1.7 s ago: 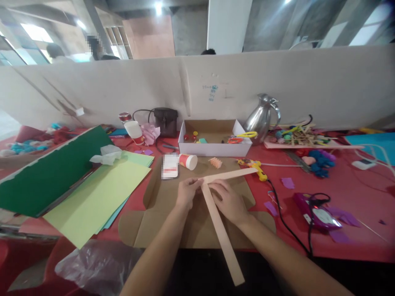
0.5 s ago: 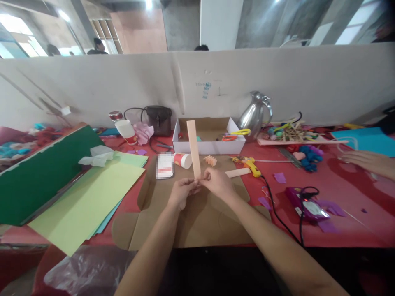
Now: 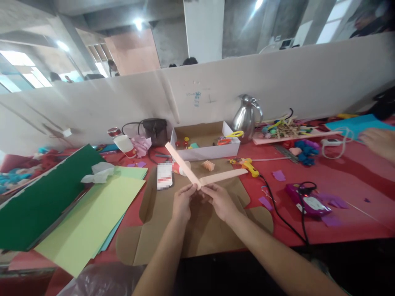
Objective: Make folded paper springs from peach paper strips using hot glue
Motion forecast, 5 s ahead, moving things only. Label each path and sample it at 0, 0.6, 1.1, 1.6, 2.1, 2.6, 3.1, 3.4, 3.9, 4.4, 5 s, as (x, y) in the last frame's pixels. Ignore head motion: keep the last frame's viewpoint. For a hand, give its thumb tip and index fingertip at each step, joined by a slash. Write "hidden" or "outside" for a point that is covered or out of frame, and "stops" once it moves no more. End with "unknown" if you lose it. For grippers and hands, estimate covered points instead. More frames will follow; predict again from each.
joined peach paper strips (folded spring): (199, 184) (201, 189) (201, 191) (198, 192) (199, 194) (200, 193) (201, 191) (201, 192) (202, 193) (206, 187) (208, 180)
left hand: (199, 185)/(198, 185) (200, 189)/(200, 190) (198, 191)/(196, 192) (198, 191)/(195, 192) (196, 190)/(195, 192) (198, 190)/(198, 188) (199, 193)/(198, 187) (198, 192)/(197, 189) (200, 193)/(199, 191) (173, 188)/(183, 188) (207, 181)/(208, 181)
right hand: (202, 187)/(203, 187) (202, 189)/(201, 191) (202, 192)/(198, 190) (202, 193)/(198, 191) (201, 192)/(199, 188) (202, 191)/(200, 190) (203, 190)/(201, 190) (202, 190)/(201, 191) (202, 192)/(202, 190) (209, 186)/(210, 185) (209, 183)/(210, 183)

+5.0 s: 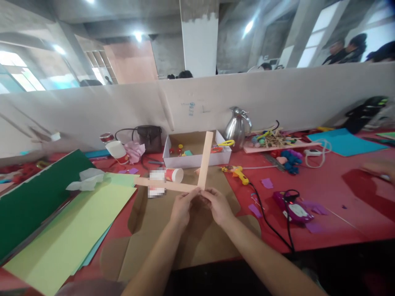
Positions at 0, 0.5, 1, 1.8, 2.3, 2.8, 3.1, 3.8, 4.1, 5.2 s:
joined peach paper strips (folded spring): (201, 188) (198, 194) (197, 196) (196, 198) (199, 195) (202, 197) (202, 199) (203, 196) (206, 195) (202, 195)
left hand: (199, 189)/(201, 189) (197, 194)/(197, 195) (195, 195)/(194, 192) (195, 194)/(195, 193) (196, 197)/(193, 188) (200, 199)/(200, 195) (201, 198)/(201, 196) (201, 201)/(202, 197) (203, 199)/(203, 194) (200, 194)/(200, 192)

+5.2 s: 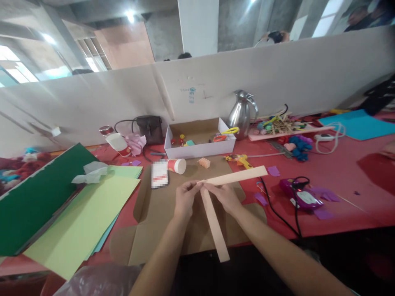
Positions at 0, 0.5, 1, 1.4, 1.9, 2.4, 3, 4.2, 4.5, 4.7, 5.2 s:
left hand: (202, 184)/(202, 182) (203, 186)/(203, 186) (202, 184)/(203, 183) (196, 183)/(195, 184) (201, 187)/(201, 186) (200, 186)/(200, 185) (200, 186)/(200, 184) (199, 185)/(199, 184) (200, 188)/(197, 181) (201, 189)/(197, 180) (199, 191)/(201, 179)
right hand: (206, 184)/(204, 181) (205, 184)/(204, 184) (210, 183)/(208, 185) (206, 190)/(199, 186) (202, 189)/(200, 189) (203, 185)/(208, 184) (206, 182)/(205, 183) (205, 187)/(203, 188) (204, 187)/(204, 186) (203, 187)/(203, 187) (202, 188)/(205, 190)

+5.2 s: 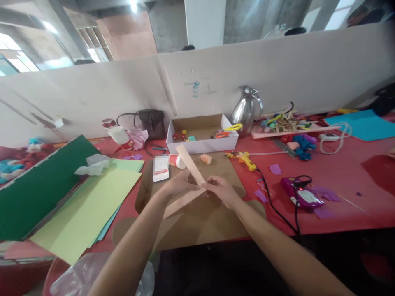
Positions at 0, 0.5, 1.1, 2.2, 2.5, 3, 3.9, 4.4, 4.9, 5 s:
joined peach paper strips (folded spring): (203, 186) (210, 174) (203, 180) (202, 185) (203, 184) stops
left hand: (199, 187)/(202, 175) (208, 179)/(209, 178) (200, 180)/(200, 178) (197, 180)/(199, 180) (200, 182)/(197, 177) (201, 183)/(202, 181) (197, 184)/(201, 179) (203, 177)/(203, 177) (201, 180)/(199, 179) (201, 180)/(199, 179)
right hand: (202, 184)/(205, 186) (211, 174)/(213, 176) (205, 181)/(207, 181) (207, 181)/(206, 182) (205, 184)/(205, 181) (207, 181)/(206, 180) (208, 181)/(211, 182) (207, 178)/(210, 182) (207, 181)/(208, 178) (207, 181)/(207, 179)

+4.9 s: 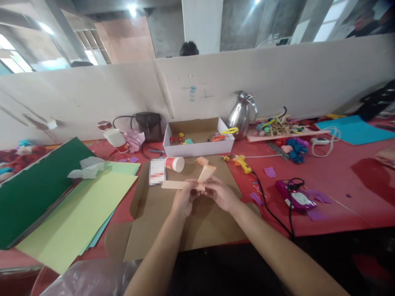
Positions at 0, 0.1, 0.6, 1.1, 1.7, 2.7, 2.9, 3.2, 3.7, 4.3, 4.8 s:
joined peach paper strips (folded spring): (201, 185) (200, 185) (200, 188) (203, 193) (204, 184) (202, 186) (203, 185) (205, 181) (202, 183) (200, 185) (200, 186)
left hand: (198, 183)/(196, 182) (198, 183)/(196, 182) (197, 183)/(198, 182) (202, 194)/(203, 189) (202, 181)/(202, 184) (199, 182)/(199, 181) (202, 185)/(198, 180) (198, 182)/(200, 177) (199, 182)/(199, 178) (199, 183)/(197, 183) (197, 184)/(197, 182)

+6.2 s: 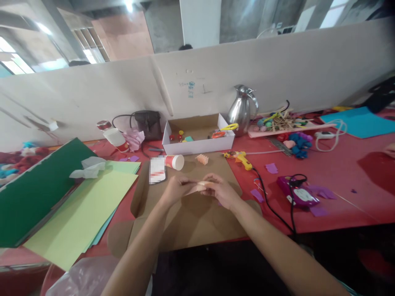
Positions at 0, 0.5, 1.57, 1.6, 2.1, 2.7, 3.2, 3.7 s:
joined peach paper strips (folded spring): (201, 186) (202, 188) (199, 181) (198, 181) (199, 179) (199, 178) (198, 180) (198, 184)
right hand: (204, 184)/(206, 181) (202, 187)/(203, 183) (202, 184)/(199, 184) (202, 184)/(199, 184) (202, 182)/(206, 178) (203, 179)/(203, 182) (202, 181)/(198, 181) (206, 183)/(197, 182)

